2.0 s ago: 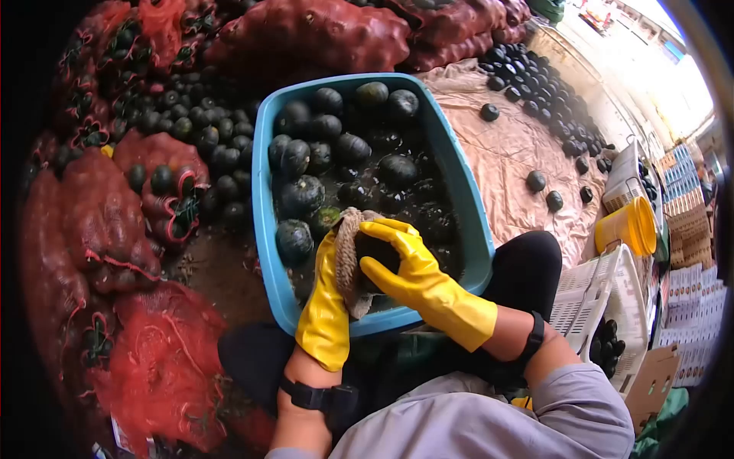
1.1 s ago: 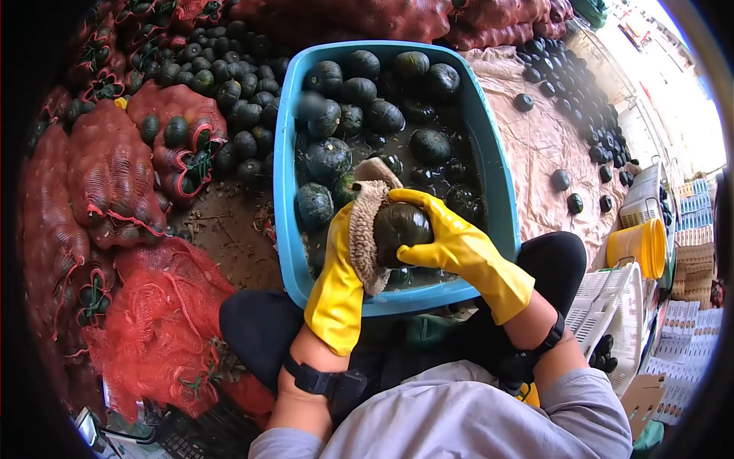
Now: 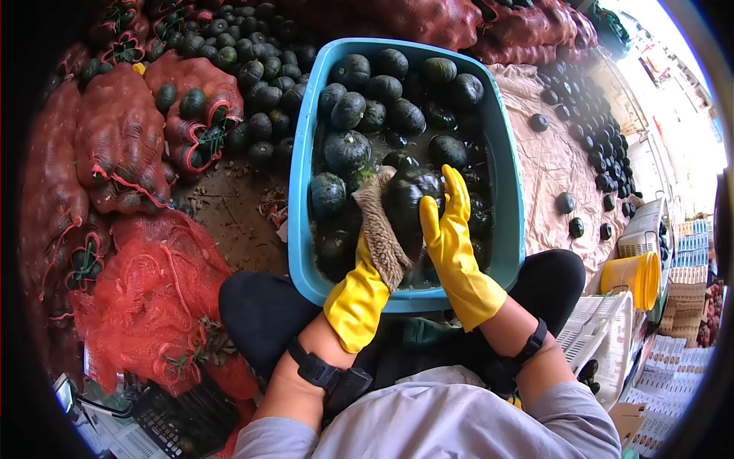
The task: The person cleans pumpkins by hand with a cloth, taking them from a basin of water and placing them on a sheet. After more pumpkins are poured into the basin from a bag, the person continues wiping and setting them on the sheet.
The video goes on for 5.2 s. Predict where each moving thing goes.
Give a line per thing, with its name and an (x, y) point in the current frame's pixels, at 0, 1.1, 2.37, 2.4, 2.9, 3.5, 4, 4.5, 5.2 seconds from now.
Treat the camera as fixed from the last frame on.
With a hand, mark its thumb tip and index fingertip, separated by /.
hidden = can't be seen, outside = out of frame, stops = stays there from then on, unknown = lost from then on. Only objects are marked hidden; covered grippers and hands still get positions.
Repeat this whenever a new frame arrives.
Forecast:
beige cleaning cloth: (380, 229) (371, 221) (398, 224) (397, 233) (386, 240) (383, 248) (380, 239) (383, 225) (364, 242)
dark green pumpkin: (400, 162) (398, 162) (421, 235) (425, 227) (412, 225) (409, 225) (406, 210) (416, 241) hidden
left hand: (423, 220)/(410, 189) (361, 188)/(386, 188) (423, 207)/(431, 197) (417, 202)/(428, 195) (393, 199)/(410, 200) (438, 236)/(424, 207) (382, 190)/(402, 188) (417, 206)/(422, 204) (414, 262)/(398, 233)
right hand: (416, 202)/(447, 171) (397, 179)/(399, 150) (426, 222)/(420, 201) (432, 213)/(421, 197) (399, 244)/(409, 196) (424, 212)/(413, 199) (420, 204)/(431, 182) (422, 222)/(404, 211) (657, 283)/(666, 272)

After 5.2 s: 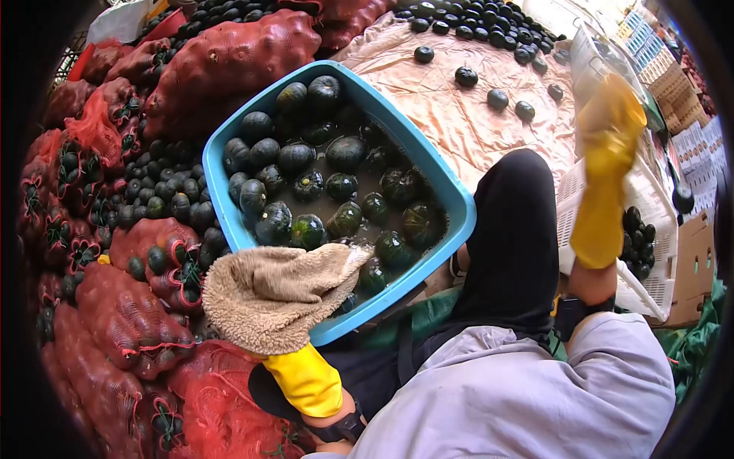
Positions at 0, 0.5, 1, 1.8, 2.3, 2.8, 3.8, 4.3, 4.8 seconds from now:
beige cleaning cloth: (279, 291) (313, 265) (311, 262) (335, 258) (329, 260) (317, 265) (326, 265) (327, 261) (313, 266)
dark green pumpkin: hidden hidden (347, 208) (351, 240) (342, 253) (343, 262) (350, 265) (346, 261) (335, 260)
left hand: (322, 280)/(304, 265) (342, 258)/(328, 251) (340, 256)/(319, 241) (346, 228)/(356, 211) (316, 229)/(337, 216) (347, 241)/(349, 221) (317, 232)/(337, 224) (307, 230)/(322, 228) (330, 246)/(317, 225)
right hand: (608, 103)/(610, 84) (372, 231)/(370, 218) (327, 185)/(349, 168) (334, 235)/(336, 215) (330, 250)/(324, 226) (332, 256)/(326, 236) (339, 267)/(323, 241) (343, 280)/(329, 235) (336, 277)/(312, 234)

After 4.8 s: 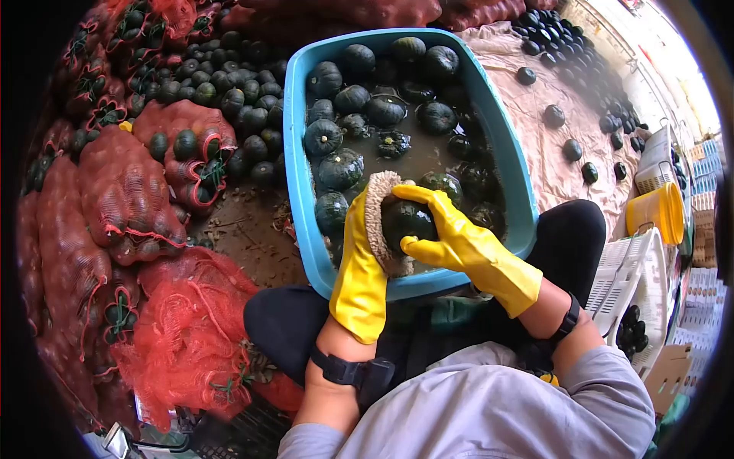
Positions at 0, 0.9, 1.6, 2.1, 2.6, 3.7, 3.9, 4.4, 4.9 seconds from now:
beige cleaning cloth: (378, 221) (391, 218) (358, 227) (369, 209) (393, 206) (383, 221) (411, 204) (400, 210) (388, 204)
dark green pumpkin: (408, 226) (468, 197) hidden hidden hidden hidden hidden hidden hidden
dark green pumpkin: (440, 189) (440, 189) (440, 189) (425, 184) (414, 219) (411, 219) (428, 193) (429, 188) (446, 176)
left hand: (411, 209)/(399, 182) (394, 186)/(396, 207) (381, 221)/(388, 208) (412, 216)/(388, 188) (400, 177)/(431, 171) (396, 196)/(400, 187) (419, 193)/(406, 181) (394, 182)/(398, 172) (429, 213)/(415, 180)
right hand: (406, 244)/(400, 189) (504, 163)/(447, 157) (550, 158)/(538, 124) (419, 187)/(413, 168) (405, 220)/(415, 177) (417, 205)/(412, 184) (439, 183)/(441, 166) (440, 170)/(441, 155) (458, 156)/(460, 144)

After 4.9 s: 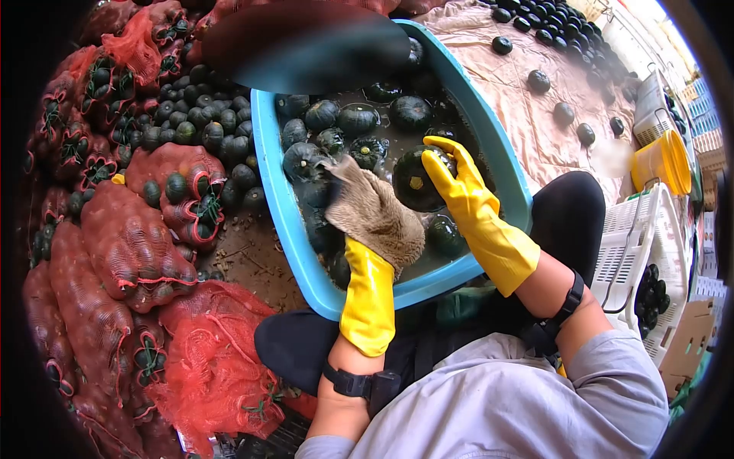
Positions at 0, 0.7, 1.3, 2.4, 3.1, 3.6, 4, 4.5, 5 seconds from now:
beige cleaning cloth: (373, 215) (390, 199) (408, 172) (391, 212) (391, 212) (384, 209) (362, 220) (362, 220) (374, 215)
dark green pumpkin: (423, 178) (519, 139) (515, 133) (417, 192) (418, 190) (413, 195) (396, 198) (397, 204) (403, 201)
left hand: (416, 215)/(395, 184) (418, 180)/(417, 161) (421, 158)/(413, 148) (416, 203)/(403, 178) (436, 226)/(414, 185) (405, 206)/(387, 180) (402, 194)/(389, 183) (390, 200)/(386, 183) (403, 193)/(390, 174)
right hand: (428, 157)/(431, 141) (540, 121)/(524, 106) (532, 114)/(517, 106) (405, 190)/(410, 163) (408, 191)/(414, 160) (405, 202)/(421, 173) (405, 196)/(404, 161) (394, 217)/(398, 172) (394, 214)/(401, 169)

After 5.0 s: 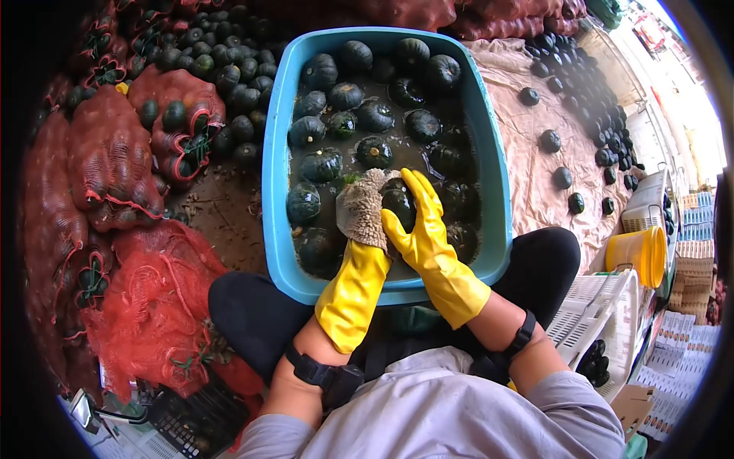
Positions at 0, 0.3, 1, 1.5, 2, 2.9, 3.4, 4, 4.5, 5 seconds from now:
beige cleaning cloth: (364, 209) (354, 201) (367, 206) (358, 233) (331, 222) (349, 215) (351, 214) (349, 220) (345, 217) (334, 217)
dark green pumpkin: (397, 205) (416, 226) hidden hidden hidden hidden hidden hidden hidden hidden
dark green pumpkin: hidden hidden (423, 192) (423, 192) (409, 191) (390, 202) (386, 218) (383, 228) (383, 215) (375, 216)
left hand: (399, 198)/(392, 176) (382, 197)/(385, 190) (396, 202)/(383, 193) (359, 276)/(367, 256) (372, 249)/(373, 213) (399, 194)/(392, 167) (381, 190)/(397, 176) (404, 223)/(402, 192) (399, 227)/(387, 194) (397, 226)/(385, 179)
right hand: (384, 214)/(405, 174) (457, 191)/(400, 190) (549, 251)/(530, 224) (349, 304)/(340, 285) (399, 205)/(404, 169) (387, 185)/(390, 161) (366, 227)/(385, 184) (372, 234)/(382, 192) (369, 213)/(386, 180) (375, 223)/(379, 177)

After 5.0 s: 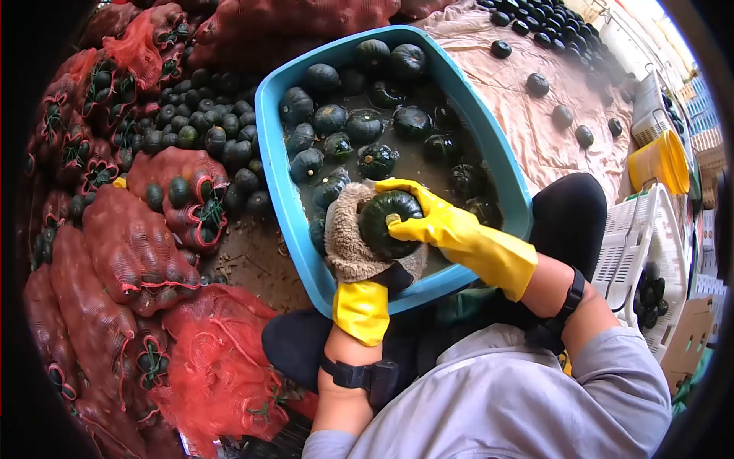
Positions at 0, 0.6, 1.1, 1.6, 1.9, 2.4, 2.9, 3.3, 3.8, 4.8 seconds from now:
beige cleaning cloth: (353, 238) (364, 239) (353, 236) (382, 235) (364, 235) (371, 234) (376, 236) (372, 230) (372, 232) (351, 232)
dark green pumpkin: (390, 224) (392, 214) (391, 228) (405, 217) (427, 207) hidden hidden hidden hidden hidden
dark green pumpkin: (479, 215) (479, 215) (479, 215) (479, 215) (479, 215) (479, 215) (479, 215) (470, 217) (396, 213) (397, 215)
left hand: (414, 226)/(387, 186) (408, 215)/(389, 197) (403, 212)/(396, 189) (418, 219)/(400, 184) (395, 212)/(381, 194) (370, 191)/(357, 173) (369, 182)/(374, 176) (387, 198)/(397, 205) (426, 211)/(412, 174) (408, 220)/(385, 179)
right hand: (391, 231)/(381, 186) (388, 230)/(390, 183) (390, 244)/(386, 190) (397, 219)/(398, 194) (453, 160)/(413, 177) (492, 63)/(453, 56) (481, 143)/(471, 87) (450, 235)/(447, 196) (380, 215)/(385, 182) (394, 235)/(387, 185)

